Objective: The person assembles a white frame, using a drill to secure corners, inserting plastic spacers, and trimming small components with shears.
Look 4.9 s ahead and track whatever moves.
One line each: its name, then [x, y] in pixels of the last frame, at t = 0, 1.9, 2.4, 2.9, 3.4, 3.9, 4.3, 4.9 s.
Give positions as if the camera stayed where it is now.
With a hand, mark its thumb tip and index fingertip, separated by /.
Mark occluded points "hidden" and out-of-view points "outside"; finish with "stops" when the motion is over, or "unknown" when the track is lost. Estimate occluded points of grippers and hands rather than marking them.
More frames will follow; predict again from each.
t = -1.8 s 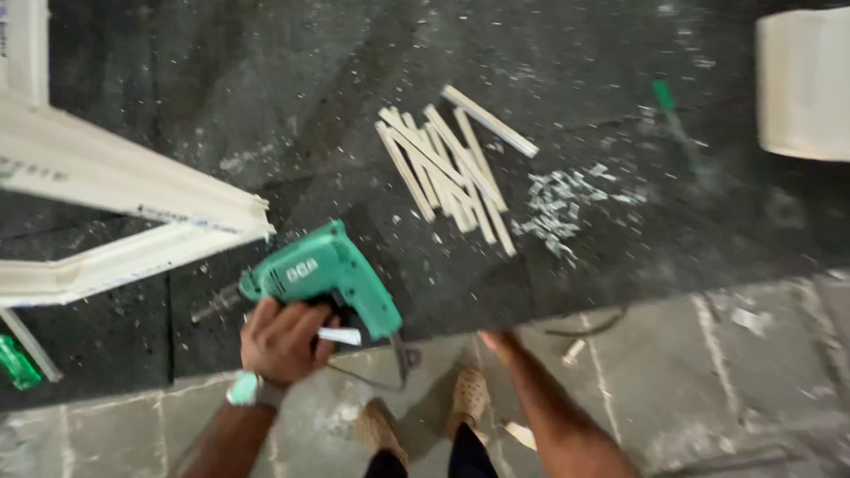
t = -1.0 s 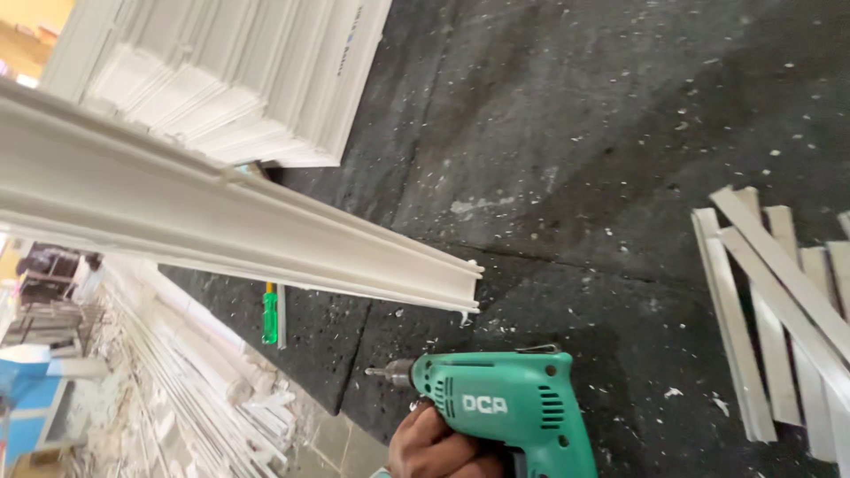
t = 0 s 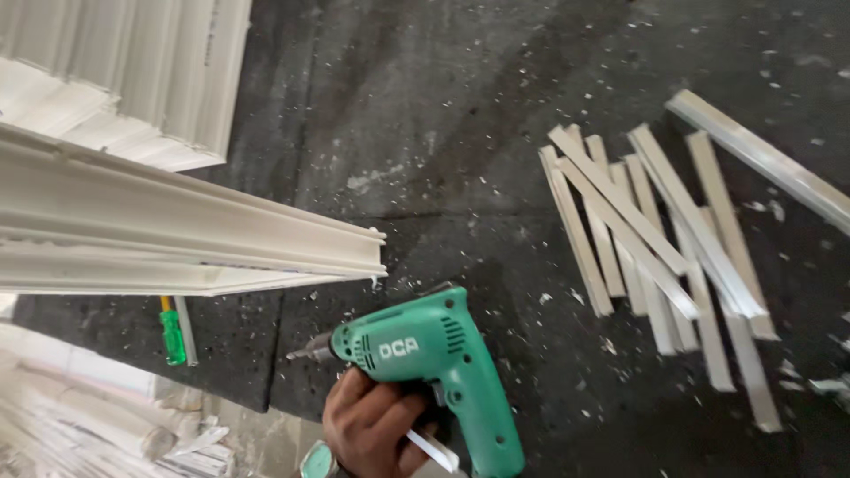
blue-handled scissors: hidden [466, 325] [477, 265] [402, 396] [296, 421] [274, 402] [261, 421] [284, 412]
short metal channel strip: [432, 450] hidden [359, 459] [273, 422] [216, 465] [201, 444] [195, 464] [207, 454]
right hand: [547, 245]/[550, 239] [486, 388]/[474, 380] [465, 306]/[499, 300] [394, 458]/[409, 430] [296, 463]/[309, 440] [280, 464]/[300, 402] outside/[285, 428] [292, 449]/[308, 439]

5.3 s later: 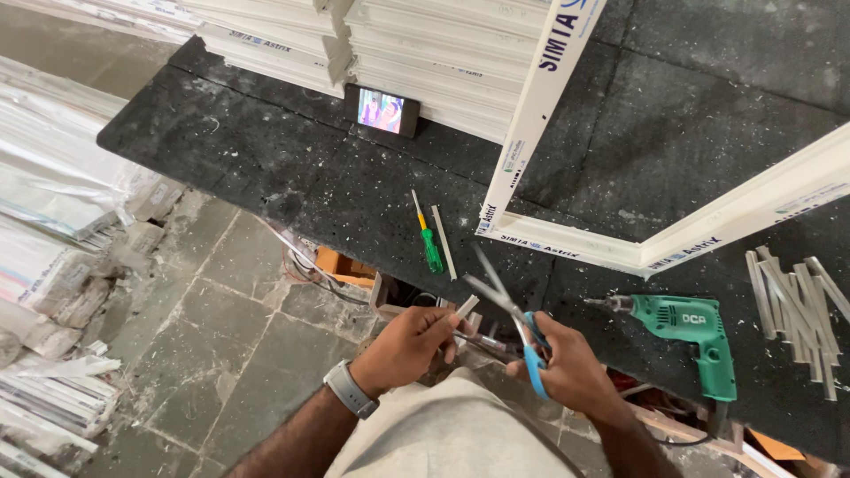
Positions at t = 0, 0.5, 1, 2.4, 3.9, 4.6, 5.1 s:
blue-handled scissors: [518, 319] [506, 326] [509, 326] [496, 312] [511, 319] [479, 343] [481, 345]
short metal channel strip: [460, 315] [461, 325] [462, 325] [439, 350] [415, 280] [430, 286] [434, 293]
left hand: [453, 316]/[467, 338] [456, 323]/[470, 341] [457, 326]/[465, 346] [452, 308]/[470, 328] [396, 248]/[404, 246] [424, 247]/[432, 253] [428, 257]/[441, 266]
right hand: [499, 368]/[532, 352] [494, 377]/[528, 349] [500, 371]/[535, 352] [475, 355]/[517, 336] [504, 351]/[519, 333] [481, 391]/[500, 335] [479, 377]/[502, 343]

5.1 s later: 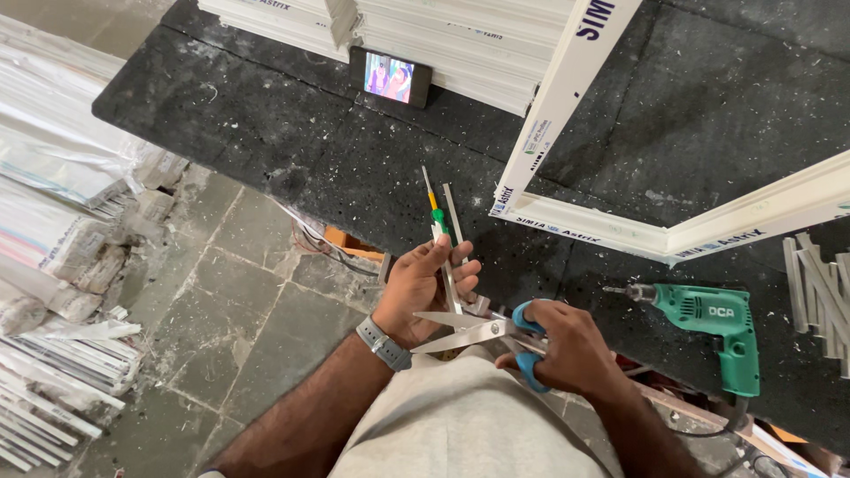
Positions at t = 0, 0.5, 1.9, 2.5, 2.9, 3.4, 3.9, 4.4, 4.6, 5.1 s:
blue-handled scissors: [497, 329] [543, 308] [528, 294] [529, 302] [528, 298] [530, 295] [539, 285] [543, 285] stops
short metal channel strip: [446, 276] [443, 265] [451, 221] [449, 285] [466, 257] [464, 254] [465, 256] [465, 265] stops
left hand: [439, 238]/[454, 247] [424, 236]/[440, 243] [456, 261]/[464, 251] [448, 248]/[487, 253] [461, 257]/[493, 246] [463, 255]/[489, 239] [463, 256]/[478, 248] [462, 260]/[476, 245] [459, 260]/[480, 245] [461, 263]/[481, 249]
right hand: [495, 363]/[519, 327] [517, 344]/[553, 329] [511, 333]/[534, 331] [507, 339]/[534, 331] [510, 337]/[546, 325] [516, 329]/[552, 320] [536, 307]/[570, 302] [548, 305]/[580, 301] [561, 306]/[584, 300] [565, 309]/[579, 301]

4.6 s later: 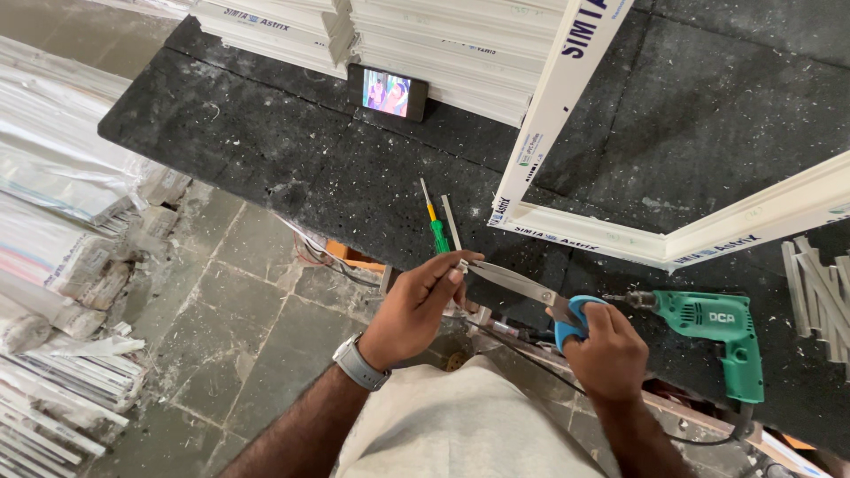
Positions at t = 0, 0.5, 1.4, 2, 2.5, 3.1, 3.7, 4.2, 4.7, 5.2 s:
blue-handled scissors: [545, 296] [545, 298] [527, 345] [531, 300] [538, 293] [543, 287] [541, 313] [551, 345] [527, 317] [514, 309]
short metal channel strip: [461, 279] [462, 281] [459, 283] [453, 276] [457, 268] [399, 274] [399, 284] [444, 300] [445, 279] [445, 293]
left hand: [457, 273]/[478, 257] [459, 275]/[479, 261] [455, 275]/[473, 264] [451, 269]/[471, 254] [450, 267]/[466, 251] [449, 278]/[460, 259] [447, 287]/[453, 273] [462, 312]/[471, 295] [466, 288]/[481, 269] [464, 299]/[476, 279]
right hand: [561, 315]/[583, 309] [565, 317]/[579, 309] [528, 389]/[543, 386] [525, 331]/[564, 313] [551, 314]/[574, 311] [549, 314]/[586, 296] [545, 340]/[568, 327] [588, 396]/[585, 382] [523, 369]/[546, 343] [501, 365]/[537, 324]

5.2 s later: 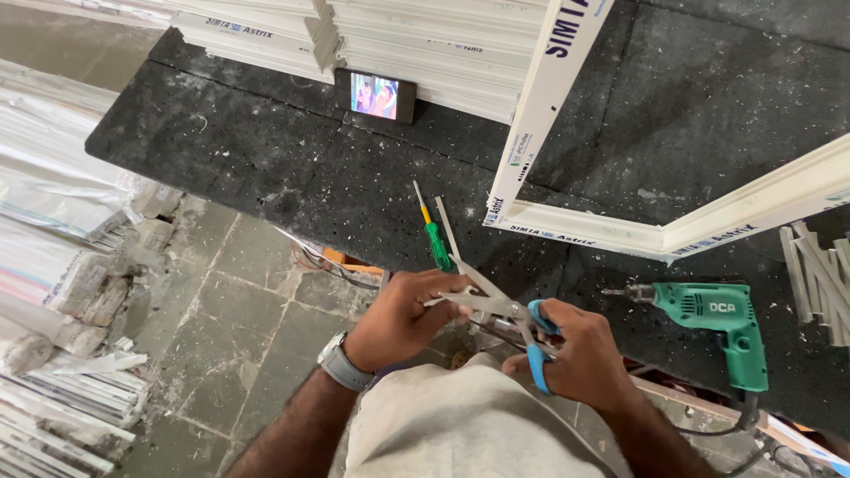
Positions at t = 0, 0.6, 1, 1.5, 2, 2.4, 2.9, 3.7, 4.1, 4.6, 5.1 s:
blue-handled scissors: [513, 312] [505, 310] [502, 312] [504, 310] [501, 311] [501, 312] [507, 313] [510, 315] [523, 300] [662, 380] [703, 391]
short metal channel strip: [441, 300] [444, 307] hidden hidden hidden hidden [453, 303] [466, 310] [448, 262] [393, 228] [387, 224]
left hand: [461, 306]/[473, 284] [458, 319]/[469, 298] [454, 319]/[465, 299] [463, 318]/[473, 303] [455, 313]/[467, 295] [457, 313]/[467, 295] [471, 315]/[476, 307] [483, 320]/[484, 311] [448, 269]/[463, 263] [352, 179]/[367, 182] [363, 181]/[357, 191]
right hand: [500, 370]/[536, 326] [493, 379]/[528, 325] [490, 382]/[530, 334] [491, 366]/[532, 323] [490, 379]/[533, 330] [492, 384]/[534, 338] [496, 357]/[530, 342] [497, 370]/[539, 339] [507, 349]/[536, 336] [654, 412]/[659, 405] [691, 432]/[699, 421]

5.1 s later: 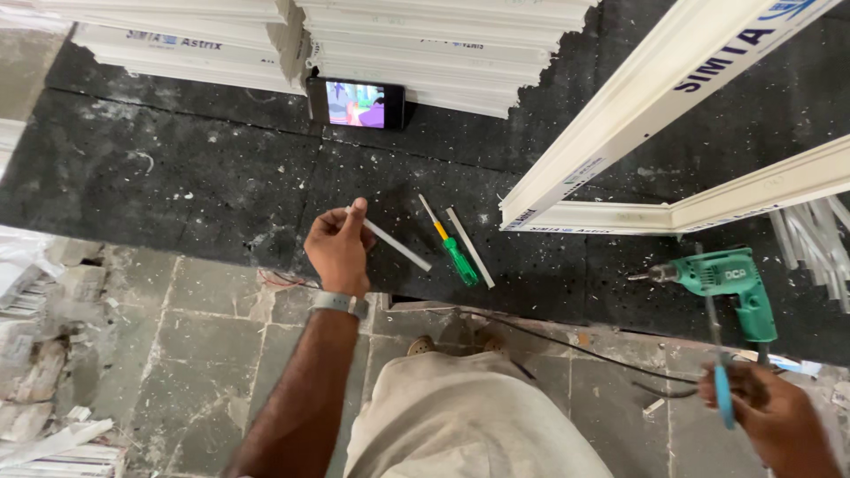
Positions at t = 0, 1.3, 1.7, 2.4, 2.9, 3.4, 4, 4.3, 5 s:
blue-handled scissors: [717, 348] [624, 311] [636, 283] [618, 273] [616, 274] [605, 274] [622, 280] [613, 289] [615, 291]
short metal channel strip: [392, 242] [444, 229] stops
short metal channel strip: [470, 247] [567, 248] [569, 252] [596, 299] [600, 300] [593, 299] [598, 294] stops
left hand: [359, 199]/[352, 211] [564, 249]/[562, 235] [562, 261]/[560, 250] [591, 311]/[599, 307] [589, 311]/[593, 314] [587, 310]/[590, 322] [586, 311]/[594, 293] [578, 302]/[594, 279] [560, 304]/[586, 274]
right hand: [715, 390]/[715, 375] [629, 360]/[630, 342] [623, 333]/[652, 299] [612, 323]/[658, 274] [614, 314]/[654, 274] [604, 317]/[641, 281] [607, 346]/[644, 311] [606, 357]/[644, 307] [608, 363]/[641, 304]

